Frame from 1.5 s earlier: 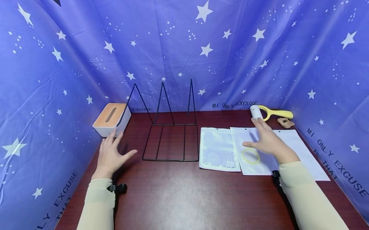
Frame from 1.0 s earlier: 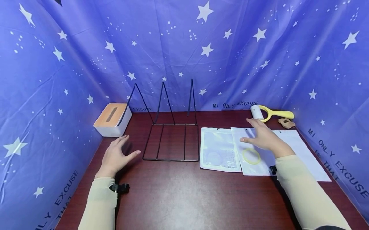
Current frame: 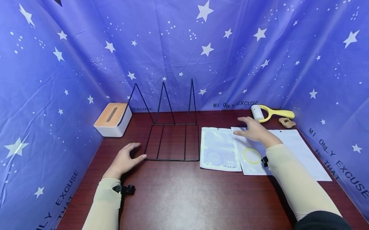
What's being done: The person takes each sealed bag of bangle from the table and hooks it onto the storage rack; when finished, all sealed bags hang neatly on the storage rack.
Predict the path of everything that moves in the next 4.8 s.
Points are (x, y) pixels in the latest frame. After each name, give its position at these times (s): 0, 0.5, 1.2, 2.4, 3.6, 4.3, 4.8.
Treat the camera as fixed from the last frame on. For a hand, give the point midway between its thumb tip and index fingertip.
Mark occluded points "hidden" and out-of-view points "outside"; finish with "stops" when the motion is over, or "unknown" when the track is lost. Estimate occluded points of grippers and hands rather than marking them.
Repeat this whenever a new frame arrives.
translucent sealed bag with pale bangle: (220, 149) (220, 149) (220, 149) (219, 149) (219, 147) (218, 143) (218, 141)
right hand: (239, 125) (235, 126) (231, 129) (226, 132) (224, 131) (222, 124) (225, 121)

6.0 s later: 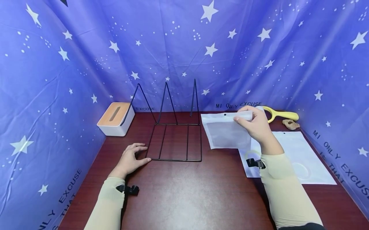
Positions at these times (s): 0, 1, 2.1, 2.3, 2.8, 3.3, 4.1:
translucent sealed bag with pale bangle: (227, 131) (230, 134) (217, 141) (212, 142) (201, 141) (191, 142) (178, 142)
left hand: (151, 155) (150, 155) (150, 154) (150, 154) (150, 151) (161, 153) (163, 155)
right hand: (240, 117) (247, 116) (237, 121) (232, 123) (220, 125) (210, 128) (197, 129)

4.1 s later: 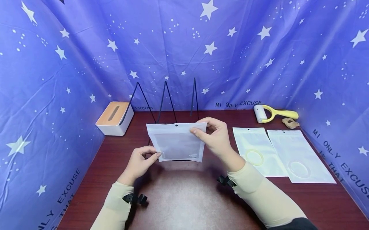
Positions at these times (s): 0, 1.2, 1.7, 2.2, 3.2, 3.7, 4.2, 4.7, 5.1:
translucent sealed bag with pale bangle: (178, 142) (157, 143) (149, 142) (143, 141) (136, 139) (130, 139) (128, 139) (133, 134) (133, 129)
left hand: (162, 155) (142, 151) (135, 151) (130, 151) (123, 149) (119, 149) (118, 149) (120, 143) (121, 139)
right hand: (196, 129) (180, 138) (170, 135) (165, 136) (157, 134) (149, 132) (146, 131) (149, 126) (149, 121)

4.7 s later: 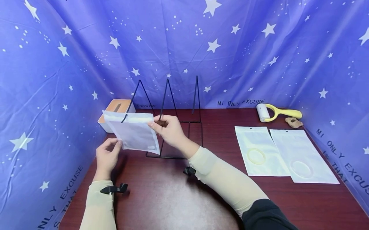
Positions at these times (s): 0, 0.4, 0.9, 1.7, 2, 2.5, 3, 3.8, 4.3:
translucent sealed bag with pale bangle: (134, 132) (135, 127) (138, 120) (142, 113) stops
left hand: (122, 141) (123, 137) (125, 130) (129, 124) (130, 123) (129, 123) (128, 125) (139, 142) (145, 146)
right hand: (151, 124) (151, 119) (152, 112) (156, 102) (156, 101) (156, 103) (157, 106) (168, 108) (189, 114)

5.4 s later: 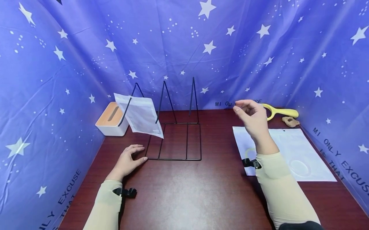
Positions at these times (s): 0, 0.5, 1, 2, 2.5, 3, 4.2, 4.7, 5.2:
translucent sealed bag with yellow bangle: (248, 149) (248, 149) (248, 149) (248, 149) (258, 151) (255, 151) (250, 152) stops
right hand: (238, 105) (254, 102) (261, 106) (257, 124) (254, 132) (250, 135) (251, 133) (252, 133) (253, 131)

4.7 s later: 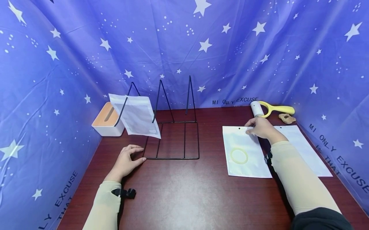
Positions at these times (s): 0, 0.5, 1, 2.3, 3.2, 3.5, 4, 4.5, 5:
translucent sealed bag with yellow bangle: (245, 151) (246, 149) (244, 145) (245, 134) (247, 130) (248, 127) (244, 127) (237, 129) (224, 134)
right hand: (249, 131) (250, 128) (253, 124) (265, 113) (269, 109) (272, 107) (270, 107) (261, 110) (248, 113)

